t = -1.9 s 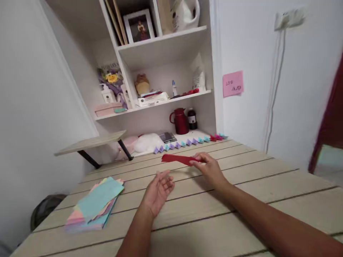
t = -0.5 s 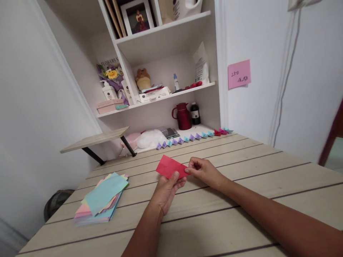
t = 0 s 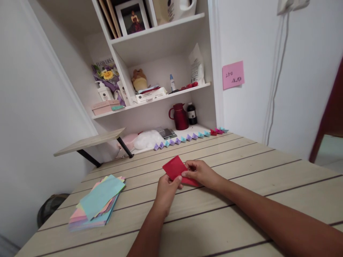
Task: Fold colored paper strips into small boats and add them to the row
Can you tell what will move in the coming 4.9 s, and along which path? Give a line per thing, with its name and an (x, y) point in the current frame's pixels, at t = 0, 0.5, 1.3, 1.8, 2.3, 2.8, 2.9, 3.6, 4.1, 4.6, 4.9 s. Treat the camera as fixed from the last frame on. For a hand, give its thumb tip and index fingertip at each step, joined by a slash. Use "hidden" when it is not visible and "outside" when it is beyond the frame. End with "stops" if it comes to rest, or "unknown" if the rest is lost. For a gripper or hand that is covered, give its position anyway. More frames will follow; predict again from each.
red origami paper: (177, 170) (187, 157) (175, 175) (172, 170) (175, 172) (179, 177) (177, 176) (181, 161) (181, 166) (185, 169) (184, 172)
left hand: (183, 177)/(181, 178) (167, 168)/(172, 176) (171, 170)/(173, 170) (170, 171)/(172, 171) (175, 173)/(179, 172) (183, 180)/(183, 181) (182, 180)/(182, 182) (173, 170)/(169, 166) (175, 172)/(175, 173) stops
right hand: (182, 175)/(188, 176) (187, 164)/(186, 160) (186, 177)/(173, 166) (183, 173)/(183, 175) (183, 172)/(189, 173) (183, 177)/(181, 168) (183, 179)/(185, 177) (185, 163)/(192, 167) (181, 173)/(187, 172) (182, 170)/(187, 169) (181, 172)/(185, 170)

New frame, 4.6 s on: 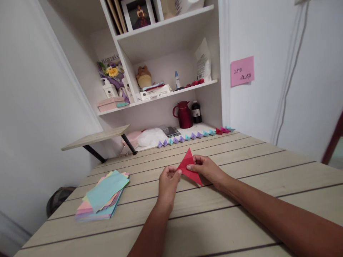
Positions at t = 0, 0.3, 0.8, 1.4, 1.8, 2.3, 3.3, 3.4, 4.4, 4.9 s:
red origami paper: (189, 167) (189, 170) (185, 171) (192, 175) (189, 175) (190, 187) (190, 193) stops
left hand: (183, 171)/(179, 169) (181, 170)/(180, 172) (176, 168)/(175, 179) (181, 170)/(180, 178) (180, 169)/(179, 178) (183, 174)/(182, 168) (182, 191)/(189, 185) (182, 191)/(189, 186) (191, 202)/(185, 190) (183, 191)/(183, 190)
right hand: (187, 167)/(191, 166) (186, 170)/(189, 168) (195, 152)/(187, 151) (193, 161)/(186, 151) (190, 170)/(189, 162) (189, 184)/(188, 177) (205, 197)/(191, 188) (204, 196)/(192, 187) (200, 193)/(194, 189) (191, 187)/(195, 189)

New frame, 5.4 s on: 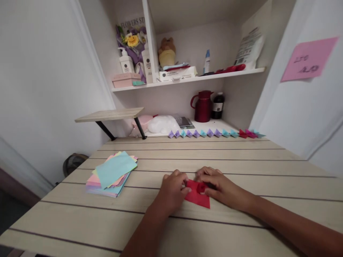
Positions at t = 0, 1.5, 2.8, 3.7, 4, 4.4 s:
red origami paper: (197, 193) (201, 199) (202, 202) (195, 172) (199, 173) (201, 173)
left hand: (189, 191)/(189, 187) (190, 193)/(199, 189) (199, 202)/(187, 188) (192, 169)/(185, 172) (195, 171)/(187, 174) (199, 173)/(194, 173)
right hand: (204, 191)/(199, 191) (201, 190)/(201, 191) (202, 196)/(196, 183) (201, 182)/(197, 176) (201, 179)/(200, 177) (205, 171)/(204, 178)

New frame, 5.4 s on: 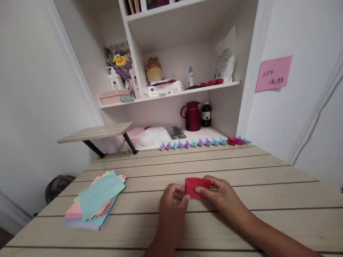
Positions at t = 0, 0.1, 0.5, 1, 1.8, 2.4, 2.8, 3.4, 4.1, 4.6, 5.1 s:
red origami paper: (197, 188) (201, 180) (191, 203) (191, 199) (192, 197) (189, 198) (192, 197) (198, 197) (197, 195) (197, 194) (197, 188)
left hand: (186, 197)/(185, 194) (182, 195)/(177, 183) (190, 215)/(191, 198) (188, 209)/(192, 210) (188, 199)/(185, 205) (175, 193)/(176, 194) (206, 225)/(200, 197) (206, 229)/(201, 203) (196, 203)/(196, 196) (194, 194)/(196, 198) (190, 191)/(193, 194)
right hand: (198, 187)/(203, 193) (204, 181)/(208, 186) (195, 199)/(195, 206) (201, 201)/(201, 203) (202, 198)/(200, 193) (200, 196)/(195, 196) (199, 195)/(196, 196) (209, 192)/(202, 190) (201, 191)/(196, 193) (203, 200)/(194, 194) (200, 193)/(194, 190)

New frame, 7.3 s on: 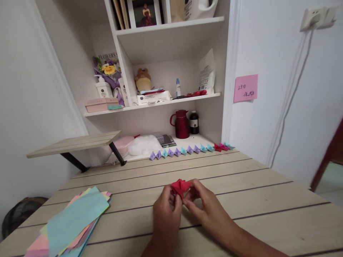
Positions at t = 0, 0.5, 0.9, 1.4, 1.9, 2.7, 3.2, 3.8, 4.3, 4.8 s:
red origami paper: (181, 187) outside outside outside (170, 192) (171, 191) (177, 188) (178, 189) (177, 189) (175, 184)
left hand: (176, 196)/(179, 193) (177, 196)/(180, 191) (164, 191)/(166, 190) (169, 199)/(173, 200) (164, 185)/(169, 186) (168, 188)/(168, 186) (171, 190)/(173, 187) (173, 193)/(179, 191) (164, 192)/(161, 176) (175, 197)/(165, 175)
right hand: (186, 200)/(187, 196) (191, 192)/(187, 184) (212, 213)/(210, 219) outside (178, 186)/(184, 190) (185, 178)/(184, 173) (179, 191)/(176, 178) (180, 195)/(175, 179) (189, 188)/(182, 188) (184, 186)/(181, 186)

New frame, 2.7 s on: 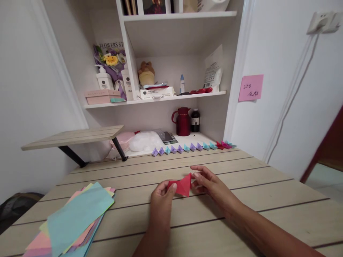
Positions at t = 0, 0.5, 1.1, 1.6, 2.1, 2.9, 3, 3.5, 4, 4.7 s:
red origami paper: (182, 186) (189, 183) (190, 184) (190, 184) (187, 180) (187, 184) (187, 186) (188, 184) (187, 190) (188, 190)
left hand: (176, 184)/(175, 182) (180, 185)/(182, 183) (182, 189)/(189, 186) (172, 188)/(170, 171) (183, 193)/(174, 171) (178, 186)/(181, 188) (180, 185)/(180, 187) (183, 185)/(176, 176) (184, 186)/(184, 191) (178, 187)/(178, 180)
right hand: (195, 173)/(191, 169) (190, 186)/(185, 174) (190, 191)/(184, 175) (199, 184)/(193, 184) (194, 182)/(191, 182) (193, 185)/(189, 186) (193, 186)/(188, 187) (192, 184)/(189, 174) (192, 190)/(186, 176) (192, 189)/(187, 184)

